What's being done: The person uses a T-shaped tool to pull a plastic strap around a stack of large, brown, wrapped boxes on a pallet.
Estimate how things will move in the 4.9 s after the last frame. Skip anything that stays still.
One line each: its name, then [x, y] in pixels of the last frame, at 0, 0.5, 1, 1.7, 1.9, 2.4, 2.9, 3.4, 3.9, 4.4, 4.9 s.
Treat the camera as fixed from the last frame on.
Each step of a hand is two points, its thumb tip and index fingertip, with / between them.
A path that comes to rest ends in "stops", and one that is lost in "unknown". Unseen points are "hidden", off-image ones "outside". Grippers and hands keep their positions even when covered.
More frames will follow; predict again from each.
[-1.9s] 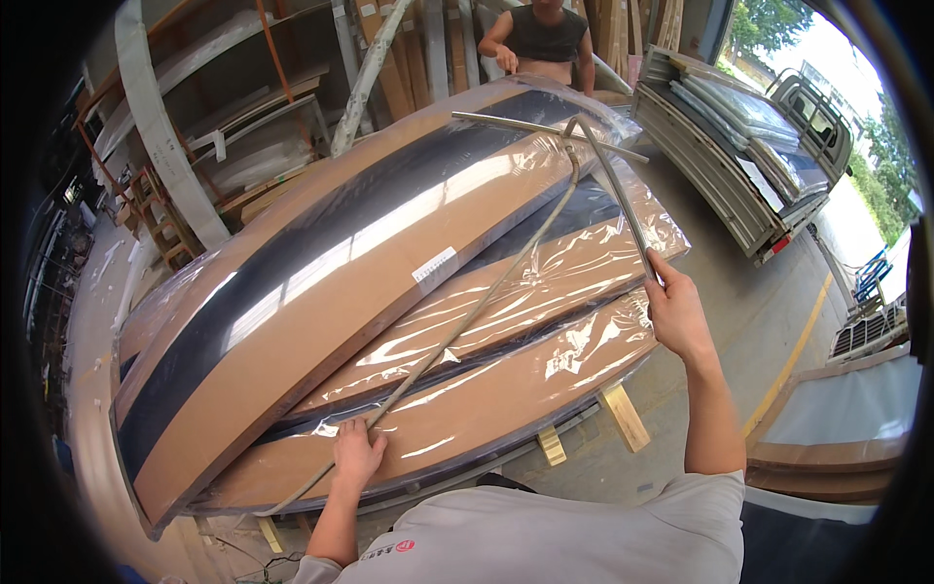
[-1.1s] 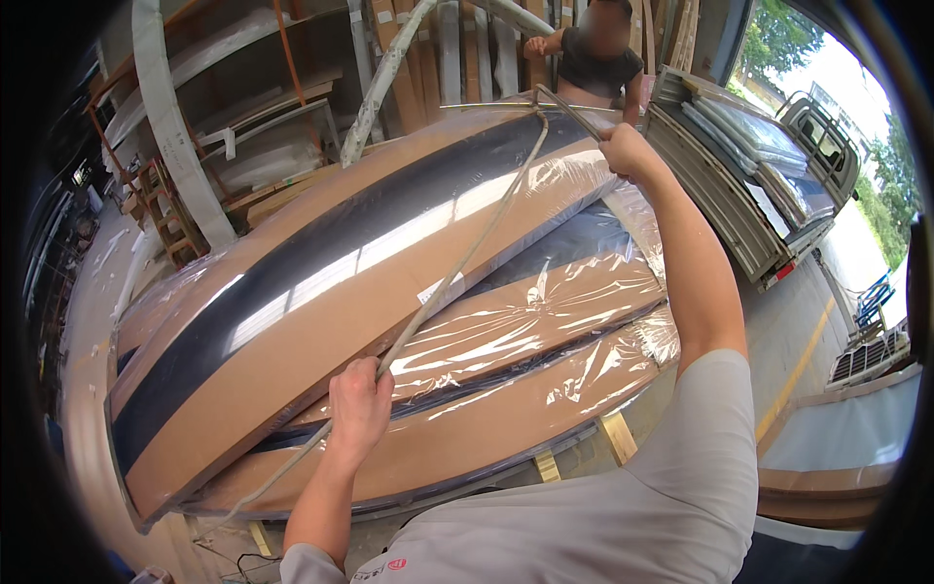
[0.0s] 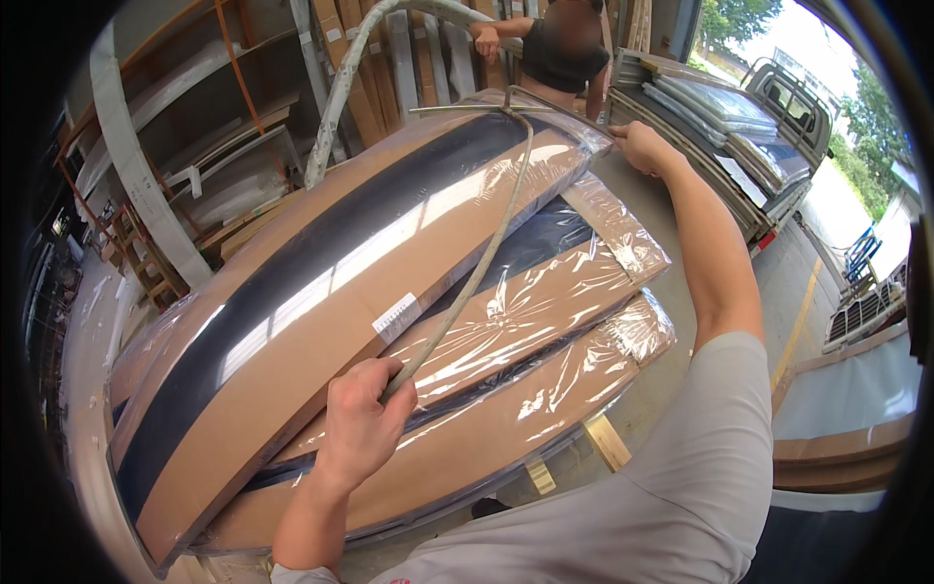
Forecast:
T-shaped metal steam wand: [543, 101] [573, 187] [436, 310] [360, 359] [344, 379] [346, 381] [350, 380] [413, 359] [434, 275] [436, 234] [439, 196]
beige flexible hose: [485, 263] [542, 412] [471, 496] [425, 521] [431, 518] [433, 521] [435, 519] [440, 499] [411, 471] [379, 457] [381, 437]
left hand: [403, 385]/[402, 380] [411, 518]/[406, 508] outside/[356, 579] outside outside outside outside outside outside/[351, 583] [354, 578]/[348, 567] [351, 542]/[346, 527]
right hand: [619, 144]/[613, 136] [654, 306]/[649, 281] [538, 478]/[537, 446] [473, 510]/[468, 475] [454, 540]/[455, 504] [447, 542]/[452, 502] [448, 536]/[442, 517] [498, 499]/[484, 500] [458, 371]/[446, 373] [432, 299]/[431, 314] [420, 249]/[417, 266]

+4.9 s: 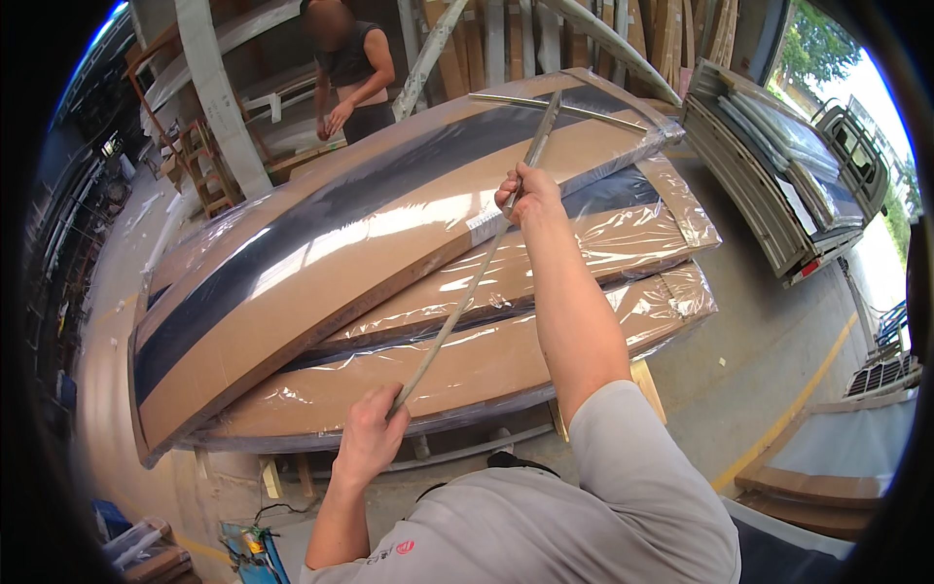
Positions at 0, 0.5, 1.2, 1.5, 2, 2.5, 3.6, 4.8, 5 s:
T-shaped metal steam wand: [546, 124] [553, 104] [542, 120] [492, 157] [325, 294] [250, 368] [127, 362] [259, 258] [294, 235]
beige flexible hose: [466, 299] [486, 256] [495, 292] [452, 364] [358, 489] [340, 503] [175, 419] [362, 348] [408, 332]
left hand: [400, 409]/[400, 390] [434, 346]/[432, 332] [428, 382]/[427, 373] [365, 456]/[363, 448] [297, 548]/[294, 539] [304, 561]/[303, 552] [215, 496]/[216, 491] [350, 483]/[348, 475] [378, 475]/[377, 462]
right hand: [521, 165]/[518, 174] [525, 142]/[524, 147] [505, 172]/[509, 174] [449, 216]/[441, 229] [330, 378]/[324, 398] [348, 483]/[359, 503] [163, 331]/[170, 322] [402, 235]/[395, 232] [453, 222]/[446, 219]

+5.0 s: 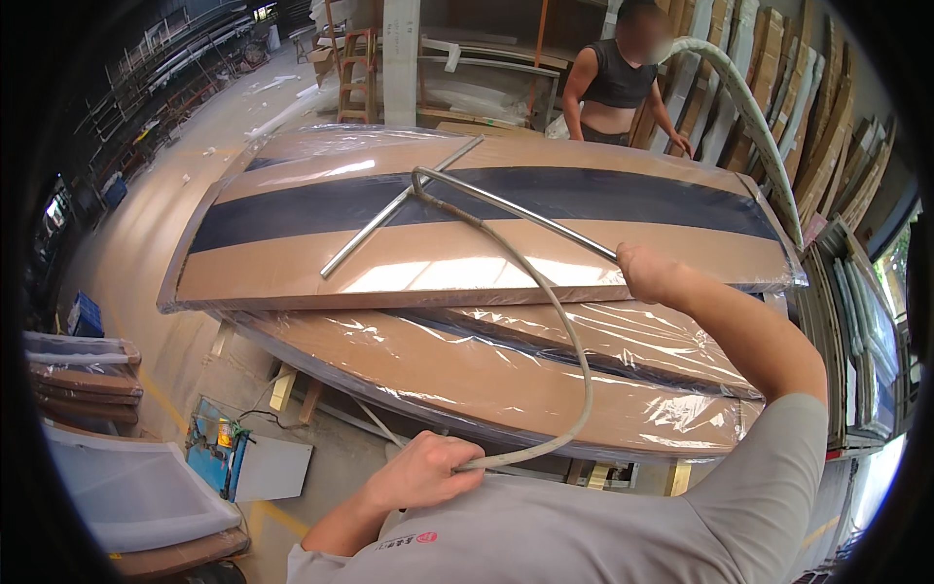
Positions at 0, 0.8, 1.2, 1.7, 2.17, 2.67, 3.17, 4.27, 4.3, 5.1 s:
T-shaped metal steam wand: [482, 194] [632, 228] [672, 272] [650, 294] [612, 275] [658, 229] [649, 209] [236, 274] [231, 269] [202, 257]
beige flexible hose: [582, 358] [631, 399] [628, 425] [596, 423] [567, 416] [545, 354] [511, 363] [396, 363] [388, 356] [345, 427]
left hand: [474, 475]/[479, 461] [541, 483]/[549, 470] [496, 486]/[504, 475] [390, 464]/[397, 455] [356, 440]/[364, 434] [369, 421]/[373, 413] [401, 454]/[399, 446] [304, 510]/[303, 508] [302, 508]/[301, 506] [205, 437]/[212, 445]
right hand: [638, 274]/[631, 266] [735, 362]/[734, 354] [738, 432]/[738, 428] [625, 470]/[627, 465] [576, 381]/[604, 354] [616, 281]/[633, 273] [604, 276]/[598, 286] [286, 339]/[291, 322] [281, 333]/[287, 312] [228, 329]/[236, 309]

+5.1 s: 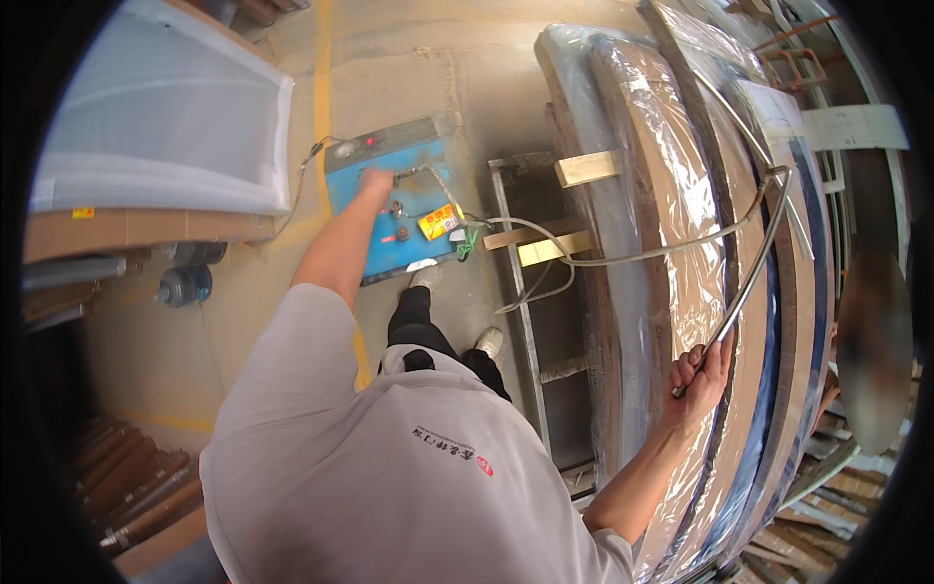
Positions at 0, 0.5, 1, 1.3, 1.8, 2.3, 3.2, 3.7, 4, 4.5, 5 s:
T-shaped metal steam wand: [772, 234] [760, 260] [737, 229] [501, 137] [370, 191] [388, 186] [384, 196] [405, 213] [678, 359] [752, 504] [758, 447]
left hand: [390, 171]/[386, 183] [397, 161]/[389, 162] [404, 159]/[390, 164] [457, 278]/[462, 299] [418, 292]/[420, 294] [432, 303]/[432, 304] [418, 278]/[415, 281] [426, 338]/[427, 339] [493, 467]/[508, 455] [404, 185]/[397, 183] [383, 163]/[387, 157]
right hand: [715, 345]/[727, 325] [607, 403]/[640, 387] [568, 424]/[613, 399] [502, 407]/[522, 359] [414, 336]/[418, 301] [427, 344]/[444, 320] [430, 414]/[451, 405] [385, 399]/[398, 394] [447, 463]/[447, 463] [532, 542]/[528, 539] [556, 510]/[551, 506]

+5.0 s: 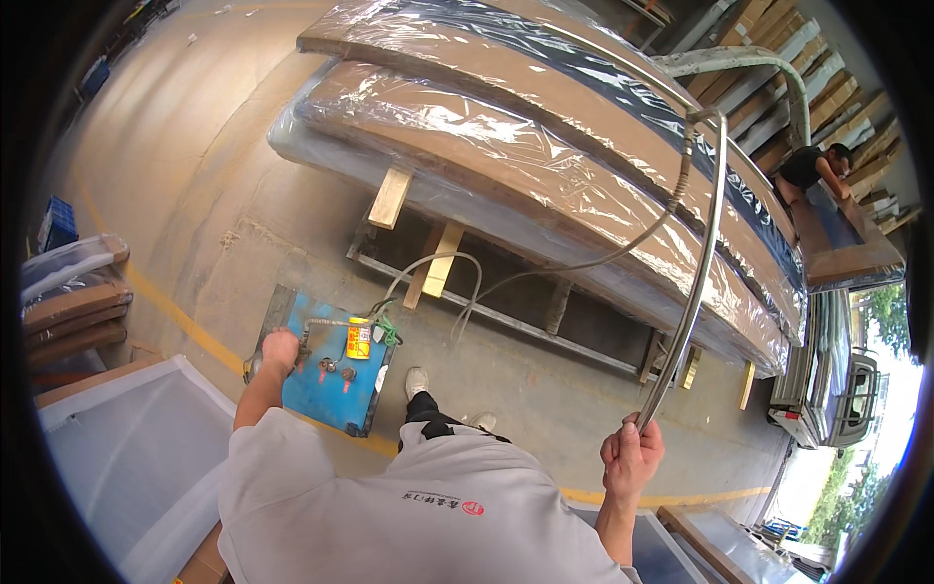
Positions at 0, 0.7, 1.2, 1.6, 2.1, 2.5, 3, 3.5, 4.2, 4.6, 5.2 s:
T-shaped metal steam wand: [715, 212] [603, 158] [605, 148] [586, 113] [576, 96] [491, 43] outside outside outside outside [382, 9]
left hand: [287, 350]/[285, 344] [297, 357]/[294, 354] [297, 363]/[293, 361] [462, 282]/[468, 287] [563, 203]/[571, 215] [459, 132]/[461, 140] [399, 55]/[399, 62] outside/[418, 2] [419, 4]/[419, 8] outside [363, 86]/[364, 95]
right hand: [633, 423]/[627, 424] [602, 313]/[598, 326] [606, 313]/[606, 279] [581, 242]/[575, 215] [583, 245]/[572, 201] [646, 264]/[636, 249] [624, 256]/[617, 246] [613, 256]/[610, 249] [612, 252]/[609, 246] [607, 251]/[605, 245] [620, 250]/[611, 240]

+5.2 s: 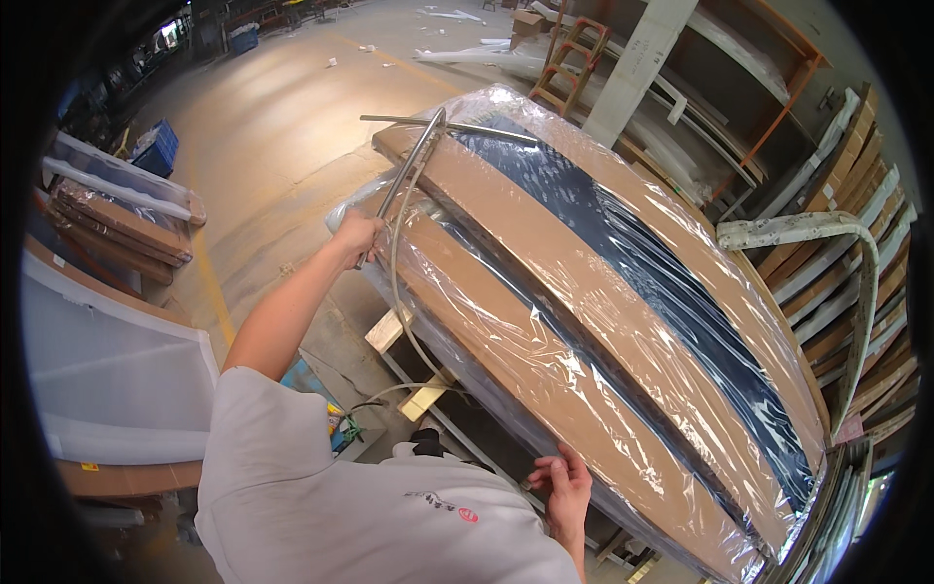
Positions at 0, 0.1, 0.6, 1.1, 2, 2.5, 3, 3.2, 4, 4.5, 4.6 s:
T-shaped metal steam wand: [417, 149] [413, 164] [424, 162] [503, 204] [650, 212] [635, 201] [549, 136] [521, 114] [490, 208] [605, 404] [617, 423]
left hand: [382, 224]/[380, 234] [374, 249]/[372, 259] [334, 242]/[328, 255] [375, 295]/[368, 308] [597, 258]/[588, 269] [584, 249]/[578, 257] [498, 176]/[494, 182] [469, 151]/[465, 156] [390, 299]/[388, 311] [463, 506]/[453, 517] [484, 525]/[474, 536]
right hand: [556, 462]/[559, 447] [560, 470]/[563, 454] [551, 460]/[552, 446] [547, 452]/[552, 439] [541, 471]/[551, 457] [562, 508]/[570, 494] [568, 518]/[573, 508] [557, 503]/[561, 492] [537, 515]/[543, 499] [520, 572]/[526, 553] [529, 571]/[532, 550]

